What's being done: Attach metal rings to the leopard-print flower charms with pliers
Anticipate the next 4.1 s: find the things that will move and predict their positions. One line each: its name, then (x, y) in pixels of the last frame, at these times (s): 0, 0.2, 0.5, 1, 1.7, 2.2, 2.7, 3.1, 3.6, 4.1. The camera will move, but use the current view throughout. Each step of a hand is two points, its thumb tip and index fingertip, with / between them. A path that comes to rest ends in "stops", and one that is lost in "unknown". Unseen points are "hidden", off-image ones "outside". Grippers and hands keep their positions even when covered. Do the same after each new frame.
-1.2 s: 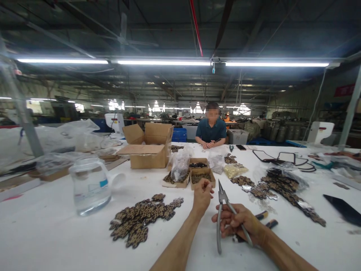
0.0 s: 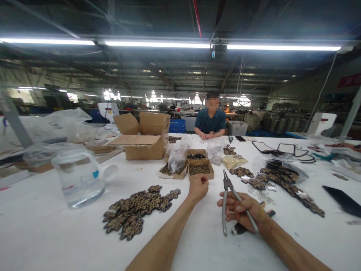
silver long-nose pliers: (230, 194) (234, 191) (231, 193) (230, 195) (225, 197) (229, 211) (226, 205) (224, 200) stops
left hand: (208, 181)/(209, 181) (206, 185)/(208, 183) (208, 184)/(209, 188) (210, 188)/(208, 187) (213, 179)/(210, 181) (216, 194)/(212, 194) (215, 191)/(211, 191) (213, 179)/(209, 180) (213, 179)/(211, 179) (212, 178)/(210, 177)
right hand: (239, 213)/(223, 197) (242, 208)/(227, 192) (240, 212)/(225, 196) (238, 213)/(224, 198) (236, 217)/(219, 201) (233, 227)/(218, 208) unknown

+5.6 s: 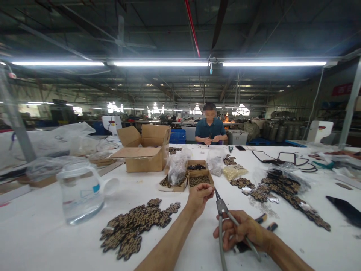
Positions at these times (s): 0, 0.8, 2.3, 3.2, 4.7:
silver long-nose pliers: (224, 216) (224, 217) (228, 207) (216, 195) (239, 196)
small metal ring: (214, 189) (215, 190) (222, 187) hidden (220, 187)
left hand: (213, 189)/(212, 189) (215, 189)/(214, 187) (222, 188)/(219, 190) (221, 192)/(222, 192) (220, 188)/(220, 190)
right hand: (242, 242)/(220, 222) (242, 243)/(220, 222) (233, 226)/(222, 209) (210, 213)/(216, 190) (243, 203)/(239, 182)

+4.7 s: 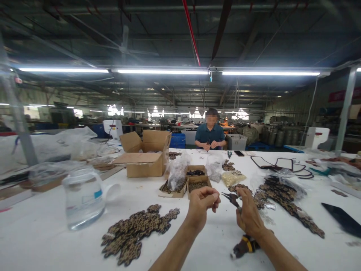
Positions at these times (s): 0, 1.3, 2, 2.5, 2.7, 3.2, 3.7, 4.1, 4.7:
silver long-nose pliers: (237, 203) (236, 211) (236, 210) (234, 208) (234, 207) (235, 208) (237, 204) stops
small metal ring: (219, 194) (223, 205) (223, 204) (222, 199) (220, 198) (223, 198) (224, 199) (218, 198) (219, 195)
left hand: (218, 195)/(219, 197) (222, 206)/(222, 208) (222, 205)/(221, 208) (220, 201)/(220, 203) (219, 199)/(219, 202) (222, 200)/(222, 202) (225, 199)/(224, 199) (218, 197)/(219, 193) (221, 197)/(218, 191)
right hand: (241, 210)/(237, 190) (240, 216)/(231, 194) (241, 214)/(230, 194) (241, 217)/(230, 194) (240, 217)/(230, 193) (239, 216)/(229, 195) (242, 205)/(236, 189) (245, 205)/(237, 188) (246, 205)/(239, 187)

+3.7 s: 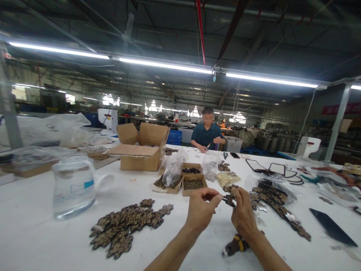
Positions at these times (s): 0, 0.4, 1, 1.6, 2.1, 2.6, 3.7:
left hand: (223, 196)/(221, 197) (216, 195)/(216, 191) (219, 195)/(216, 189) (223, 199)/(222, 193) (224, 198)/(225, 199) (223, 198)/(224, 196) (223, 199)/(224, 195)

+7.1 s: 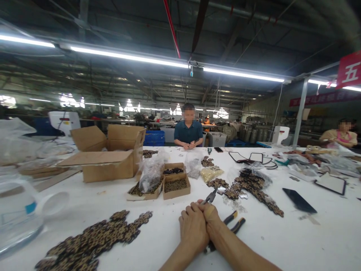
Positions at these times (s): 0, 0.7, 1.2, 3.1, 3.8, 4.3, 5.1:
silver long-nose pliers: (206, 202) (207, 202) (206, 202) (197, 197) (200, 198) (203, 197) (204, 199)
left hand: (200, 224)/(197, 210) (200, 221)/(197, 210) (200, 219)/(197, 209) (186, 231)/(200, 211) (184, 233)/(202, 214) (187, 232)/(204, 214) (188, 233)/(204, 214)

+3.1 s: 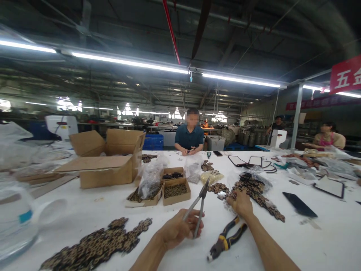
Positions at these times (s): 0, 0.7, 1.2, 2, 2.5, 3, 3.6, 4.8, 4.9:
silver long-nose pliers: (199, 202) (202, 204) (205, 203) (206, 204) stops

